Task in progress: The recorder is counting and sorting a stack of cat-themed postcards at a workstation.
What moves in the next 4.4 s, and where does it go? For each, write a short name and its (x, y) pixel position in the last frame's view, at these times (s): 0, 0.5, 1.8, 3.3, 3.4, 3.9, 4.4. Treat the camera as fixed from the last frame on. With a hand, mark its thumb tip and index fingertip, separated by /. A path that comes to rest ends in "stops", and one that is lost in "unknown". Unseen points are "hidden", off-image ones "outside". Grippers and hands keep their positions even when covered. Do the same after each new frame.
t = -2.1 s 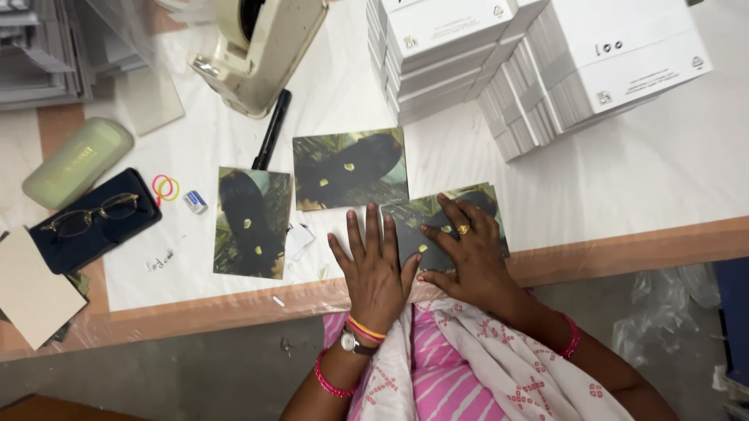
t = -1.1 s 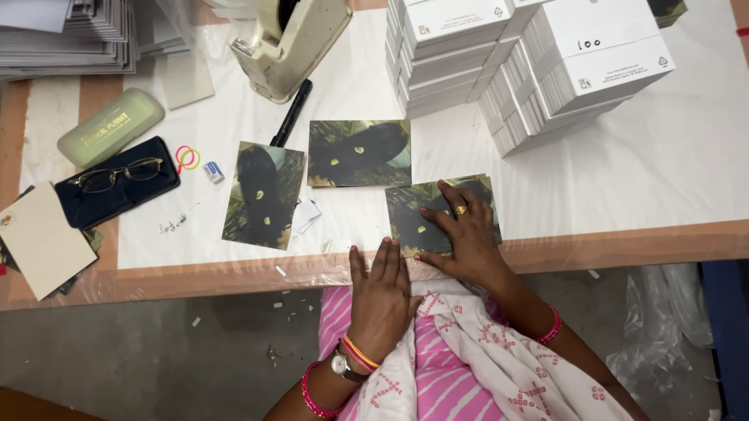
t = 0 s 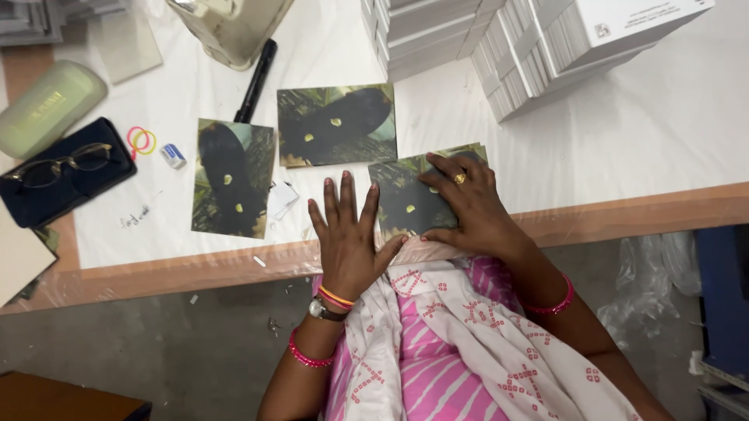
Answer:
black cat postcard: (429, 192) (427, 194) (431, 212) (424, 201) (421, 202) (418, 190) (416, 187)
left hand: (405, 236)/(373, 182) (407, 244)/(378, 179) (394, 261)/(378, 189) (393, 205)/(381, 175) (395, 202)/(388, 173) (435, 184)/(438, 152) (464, 174)/(474, 138)
right hand: (424, 240)/(420, 183) (436, 236)/(420, 180) (422, 265)/(413, 204) (448, 219)/(483, 161) stops

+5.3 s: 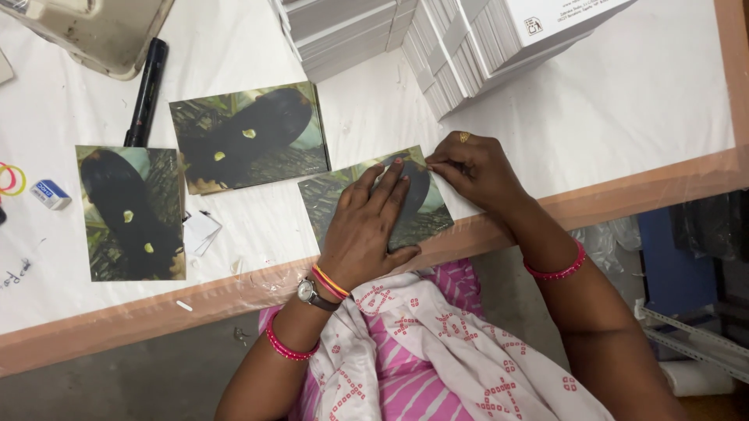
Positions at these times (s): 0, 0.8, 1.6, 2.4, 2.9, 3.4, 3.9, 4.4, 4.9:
black cat postcard: (376, 201) (373, 203) (373, 205) (377, 201) (376, 203) (377, 208) (379, 212) (395, 225) (384, 231)
left hand: (415, 253)/(403, 179) (412, 252)/(402, 179) (415, 242)/(390, 171) (386, 223)/(395, 171) (383, 206)/(392, 171) (387, 244)/(384, 169) (366, 275)/(348, 217) (362, 287)/(359, 254) (321, 254)/(281, 210)
right hand: (432, 167)/(432, 162) (453, 217)/(451, 211) (447, 208)/(450, 201) (416, 232)/(426, 235) (372, 267)/(378, 267) (414, 256)/(420, 246) (446, 224)/(451, 205) (463, 233)/(472, 223) (452, 247)/(454, 213)

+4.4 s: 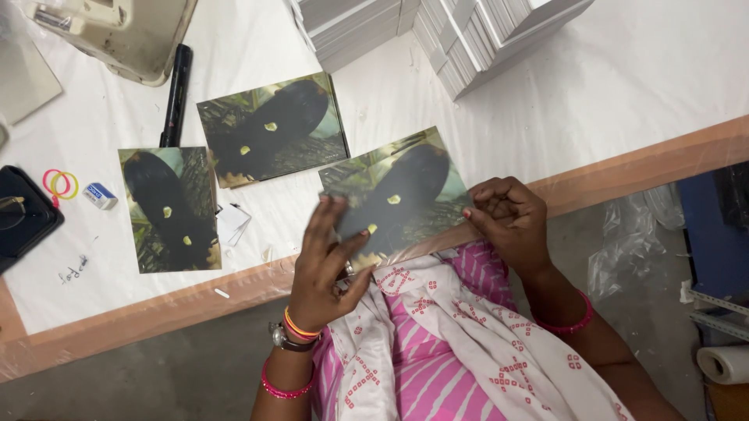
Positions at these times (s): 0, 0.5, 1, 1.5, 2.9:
left hand: (370, 264)/(365, 230) (330, 234)/(291, 193) (332, 236)/(329, 230) (336, 245)/(338, 239) (349, 230)/(308, 188)
right hand: (470, 210)/(479, 199) (459, 225)/(460, 191) (466, 197)/(459, 193) (483, 203)/(457, 203) (444, 197)/(466, 132)

